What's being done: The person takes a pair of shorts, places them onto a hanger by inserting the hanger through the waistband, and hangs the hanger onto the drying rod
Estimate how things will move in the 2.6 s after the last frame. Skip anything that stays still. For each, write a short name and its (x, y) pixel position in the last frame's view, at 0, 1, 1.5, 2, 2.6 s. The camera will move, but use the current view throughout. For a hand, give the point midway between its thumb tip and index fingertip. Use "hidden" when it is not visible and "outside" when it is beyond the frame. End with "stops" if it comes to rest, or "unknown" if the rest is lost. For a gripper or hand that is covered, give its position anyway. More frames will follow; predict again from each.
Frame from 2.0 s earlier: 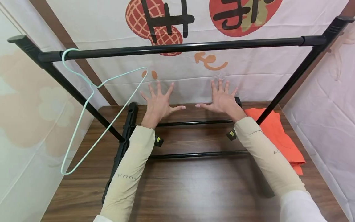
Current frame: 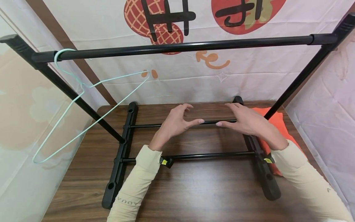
orange shorts: (278, 128) (278, 128) (278, 128) (278, 128) (268, 140)
left hand: (191, 114) (214, 122) (230, 130) (241, 136) (260, 141)
right hand: (214, 114) (234, 122) (248, 128) (256, 130) (268, 133)

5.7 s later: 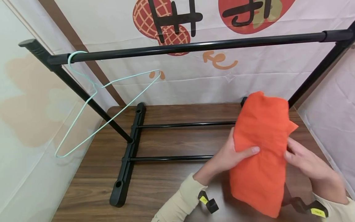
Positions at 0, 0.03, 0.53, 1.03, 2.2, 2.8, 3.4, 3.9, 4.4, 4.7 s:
orange shorts: (262, 153) (259, 153) (236, 142) (231, 144) (225, 136) (223, 130) (225, 126) (224, 127) (221, 128) (215, 129)
left hand: (244, 135) (241, 133) (213, 118) (211, 121) unknown

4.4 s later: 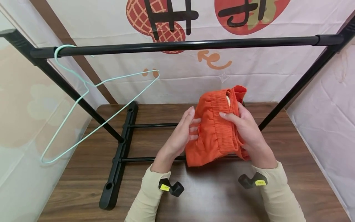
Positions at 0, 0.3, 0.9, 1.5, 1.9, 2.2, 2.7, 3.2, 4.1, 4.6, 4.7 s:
orange shorts: (216, 128) (211, 130) (211, 134) (207, 132) (198, 125) (192, 127) (179, 124) (174, 126) (198, 135) (199, 132) (198, 131)
left hand: (187, 109) (195, 109) (199, 124) (186, 123) (159, 108) (140, 106) (121, 99) (120, 97) (170, 110) (174, 108) (174, 109)
right hand: (214, 106) (204, 103) (197, 113) (204, 114) (220, 109) (230, 111) (232, 121) (232, 124) (210, 121) (189, 134) (188, 135)

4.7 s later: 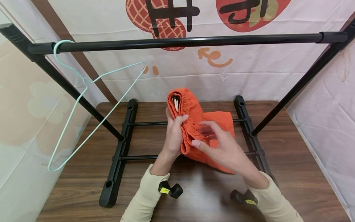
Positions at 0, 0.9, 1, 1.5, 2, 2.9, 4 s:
orange shorts: (199, 129) (209, 135) (209, 135) (213, 137) (209, 135) (198, 113) (194, 136)
left hand: (174, 107) (187, 126) (186, 132) (171, 139) (161, 124) (136, 89) (156, 126)
right hand: (188, 133) (215, 112) (218, 110) (244, 104) (247, 111) (267, 88) (232, 114)

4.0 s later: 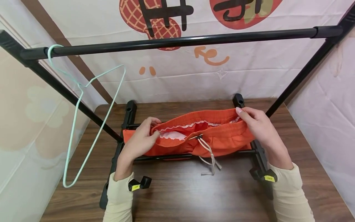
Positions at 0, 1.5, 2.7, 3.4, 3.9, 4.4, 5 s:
mint green wire hanger: (90, 108) (90, 108) (102, 96) (101, 94) (99, 88) (104, 92) (127, 111)
left hand: (153, 126) (85, 94) (96, 78) (92, 83) (86, 79) (91, 85) (115, 105)
right hand: (229, 113) (223, 117) (219, 119) (218, 119) stops

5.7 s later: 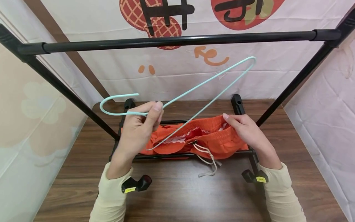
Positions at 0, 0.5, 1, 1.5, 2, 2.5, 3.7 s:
mint green wire hanger: (173, 114) (188, 118) (191, 131) (187, 128) (190, 133) (190, 132) (191, 116)
left hand: (152, 115) (168, 122) (174, 136) (169, 137) (177, 137) (176, 136) (147, 137)
right hand: (216, 123) (217, 121) (230, 111) (231, 110) (223, 113) (218, 117) (238, 123)

